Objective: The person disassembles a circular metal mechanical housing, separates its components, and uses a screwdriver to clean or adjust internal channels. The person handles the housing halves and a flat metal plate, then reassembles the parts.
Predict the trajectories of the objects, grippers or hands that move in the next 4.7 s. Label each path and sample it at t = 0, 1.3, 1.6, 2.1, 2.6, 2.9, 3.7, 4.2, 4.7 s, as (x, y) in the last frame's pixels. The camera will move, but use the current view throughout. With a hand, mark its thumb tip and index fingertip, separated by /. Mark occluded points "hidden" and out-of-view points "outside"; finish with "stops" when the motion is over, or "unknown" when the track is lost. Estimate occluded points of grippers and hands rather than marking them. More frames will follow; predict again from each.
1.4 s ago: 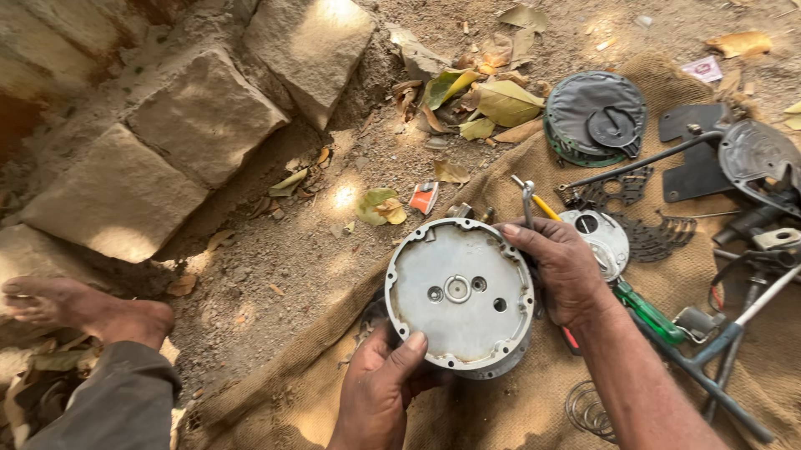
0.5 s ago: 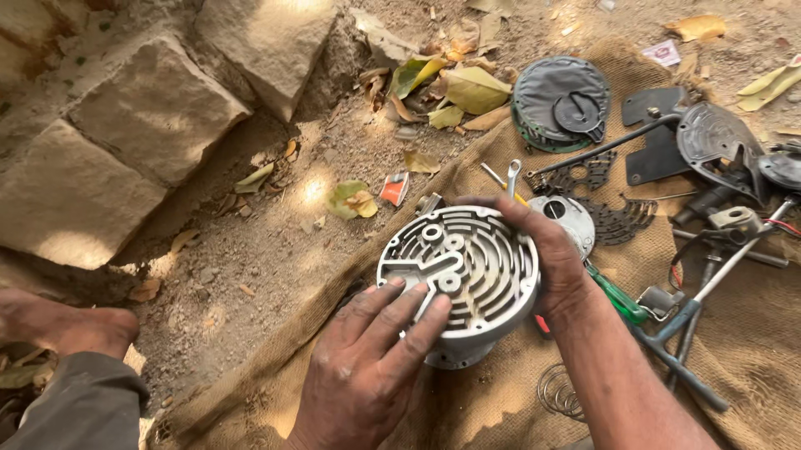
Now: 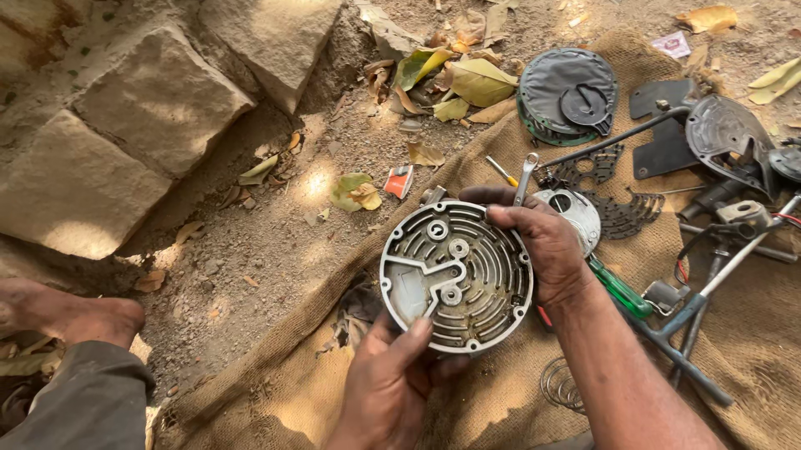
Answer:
round metal housing section with concentric channels: (456, 278) (407, 327) (409, 322) (430, 317) (444, 301) (445, 302) (441, 304) (442, 302) (442, 298)
yellow-handled screwdriver: (512, 180) (512, 180) (512, 180) (531, 168) (534, 194) (499, 206) (497, 218) (490, 222) (481, 222)
silver ring wrench: (519, 194) (574, 243) stops
left hand: (423, 322)/(429, 292) (385, 365)/(380, 324) (385, 366)/(387, 336) (399, 361)/(401, 325) (406, 332)/(409, 303) (408, 331)/(413, 302) (405, 330)/(409, 300) (401, 327)/(407, 301) (402, 321)/(408, 298)
right hand: (494, 213)/(469, 199) (569, 227)/(571, 204) (558, 216)/(575, 204) (547, 188)/(562, 194) (501, 211)/(513, 187) (470, 228)/(486, 201) (457, 238)/(461, 223) (452, 238)/(455, 223) (455, 232)/(453, 219)

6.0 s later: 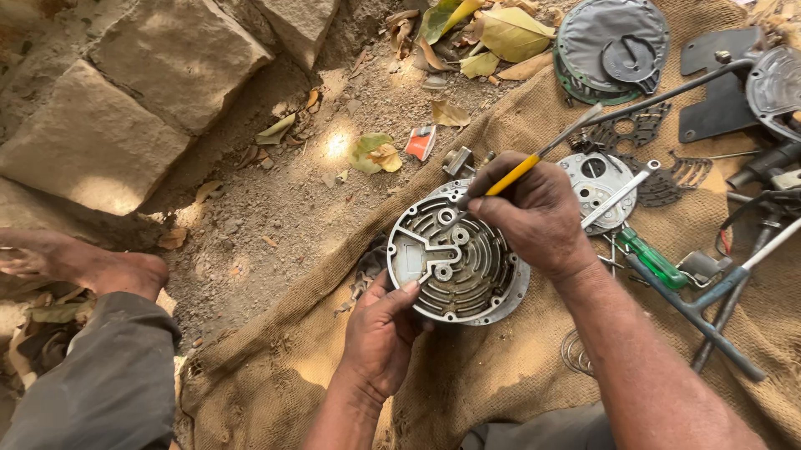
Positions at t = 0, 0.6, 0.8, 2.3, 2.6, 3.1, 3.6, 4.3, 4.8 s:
round metal housing section with concentric channels: (453, 260) (450, 257) (448, 257) (447, 256) (409, 218) (450, 234) (461, 252) (465, 255) (474, 263)
yellow-handled screwdriver: (513, 174) (502, 178) (513, 172) (571, 139) (530, 170) (502, 163) (532, 162) (571, 142) (561, 144)
left hand: (414, 282)/(419, 262) (411, 280)/(415, 260) (408, 280)/(412, 259) (403, 278)/(416, 267) (394, 267)/(391, 234) (389, 251)/(407, 236) (420, 271)/(429, 261) (434, 271)/(437, 267) (450, 279)/(447, 279)
right hand: (473, 205)/(471, 193) (473, 208)/(473, 198) (478, 204)/(477, 192) (530, 159)/(532, 144) (517, 168)/(502, 163) (487, 174)/(474, 176) (525, 143)/(502, 154) (587, 126)/(580, 108) (565, 127)/(539, 146)

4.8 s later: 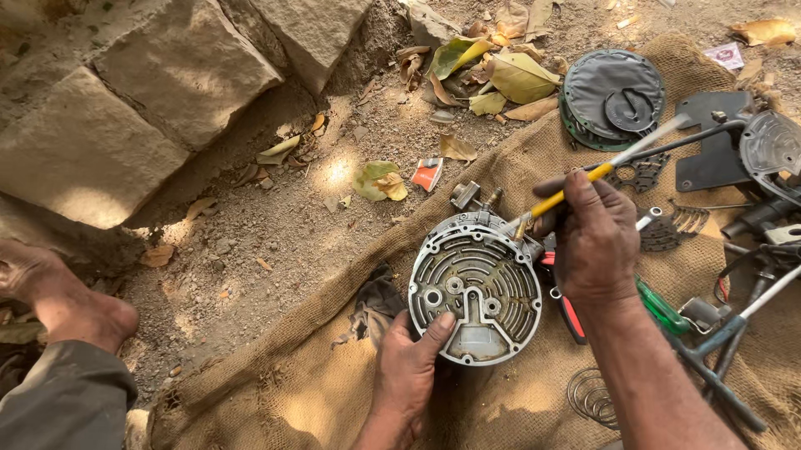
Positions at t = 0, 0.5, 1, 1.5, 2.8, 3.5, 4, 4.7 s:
yellow-handled screwdriver: (571, 189) (540, 214) (533, 221) (510, 225) (558, 204) (531, 214) (533, 214) (511, 224)
right hand: (577, 174)/(549, 188) (523, 209)/(517, 212) (515, 212)/(515, 217) (492, 220)/(490, 226) (545, 190)/(534, 195) (511, 207)/(507, 214) (513, 206)/(503, 212) (492, 219)/(487, 221)

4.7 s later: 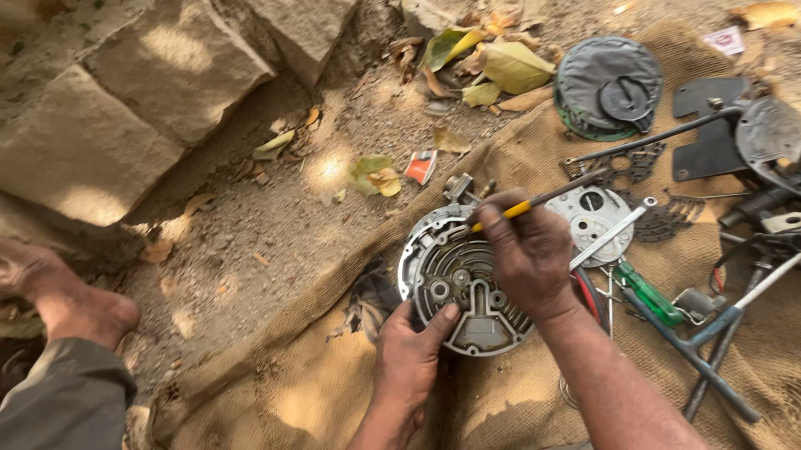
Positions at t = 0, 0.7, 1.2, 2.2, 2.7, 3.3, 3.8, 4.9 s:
round metal housing section with concentric channels: (473, 291) (473, 295) (476, 292) (471, 296) (475, 295) (481, 294) (478, 288) (397, 298)
yellow-handled screwdriver: (503, 215) (494, 228) (463, 234) (521, 205) (480, 209) (530, 194) (608, 172) (549, 179)
left hand: (455, 306)/(448, 300) (455, 306)/(447, 300) (457, 307)/(447, 307) (453, 312)/(445, 303) (461, 315)/(451, 307) (461, 312)/(451, 308) (451, 307)/(444, 307) (363, 322)/(376, 310)
right hand: (484, 211)/(480, 213) (477, 221)/(470, 215) (448, 238)/(442, 230) (510, 200)/(502, 189) (463, 209)/(453, 198) (509, 184)/(502, 184) (603, 153)/(583, 160) (533, 184)/(527, 175)

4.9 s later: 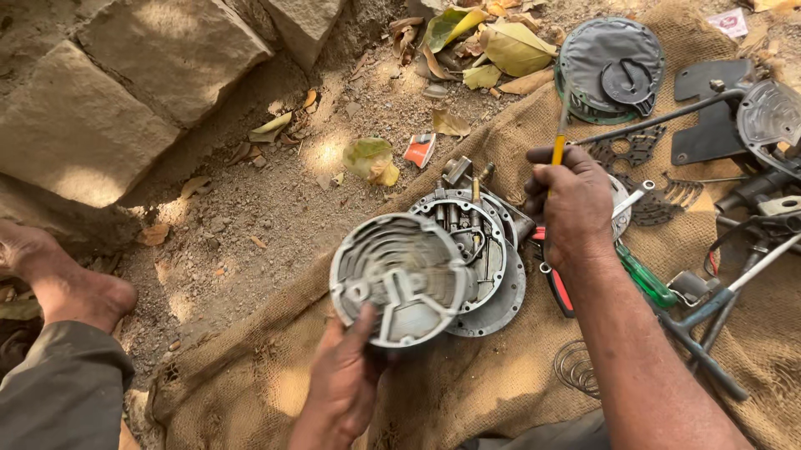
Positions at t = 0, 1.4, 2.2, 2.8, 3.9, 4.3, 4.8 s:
round metal housing section with concentric channels: (398, 280) (422, 262) (561, 111) (481, 174) (439, 185) (422, 190) (434, 182)
yellow-handled screwdriver: (556, 160) (487, 204) (631, 103) (545, 141) (508, 140) stops
round metal housing section with valves: (457, 250) (425, 192) (495, 110) (466, 178) (441, 192) (425, 192) (439, 186)
embossed round metal cover: hidden hidden (440, 238) (401, 193) (430, 213) (418, 211) (437, 208)
left hand: (364, 304)/(376, 293) (372, 240)/(376, 229) (381, 223)/(396, 228) (321, 192)/(347, 191) (393, 184)/(365, 173) (390, 183)/(357, 162) (426, 179)/(369, 162)
right hand: (539, 165)/(533, 155) (463, 206)/(474, 210) (604, 123)/(568, 117) (514, 160)/(496, 168) (464, 207)/(463, 162) (434, 226)/(477, 165) (461, 208)/(462, 167)

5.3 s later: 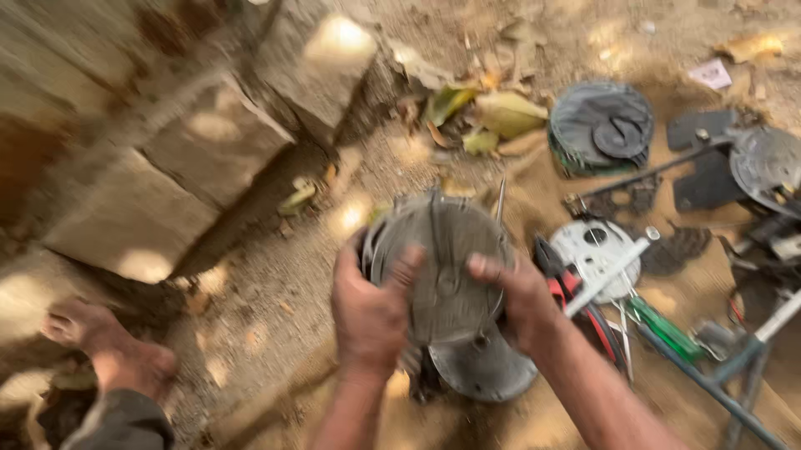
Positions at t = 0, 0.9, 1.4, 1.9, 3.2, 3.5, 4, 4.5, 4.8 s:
round metal housing section with concentric channels: (425, 256) (537, 178) (584, 169) (554, 169) (487, 189) (487, 193) (508, 179) (611, 210) (613, 213)
yellow-handled screwdriver: (499, 210) (542, 285) (550, 278) (552, 279) (546, 289) (550, 291) (550, 282) (555, 319) (560, 320)
round metal housing section with valves: (434, 265) (583, 188) (627, 180) (597, 179) (514, 190) (512, 195) (535, 181) (692, 210) (702, 212)
embossed round metal cover: (447, 275) (620, 182) (660, 180) (636, 178) (561, 192) (561, 197) (582, 182) (735, 211) (744, 208)
flat round metal plate: (483, 352) (447, 335) (458, 305) (465, 297) (399, 405) (410, 398) stops
round metal housing base with inner channels: hidden (469, 363) (469, 363) (469, 363) (469, 363) (469, 363) (469, 302) (496, 310) (439, 311)
left hand: (412, 240)/(381, 227) (400, 324)/(405, 321) (415, 301)/(413, 295) (420, 277)/(415, 277) (396, 389)/(356, 352) (424, 316)/(397, 302) (443, 281)/(430, 280) (469, 293)/(454, 281) (399, 291)/(396, 280)
right hand: (473, 254)/(453, 232) (632, 193)/(583, 174) (659, 193)/(596, 198) (645, 193)/(598, 179) (589, 192)/(547, 173) (590, 196)/(547, 174) (609, 186)/(559, 172) (607, 232)/(521, 216) (596, 227)/(515, 211)

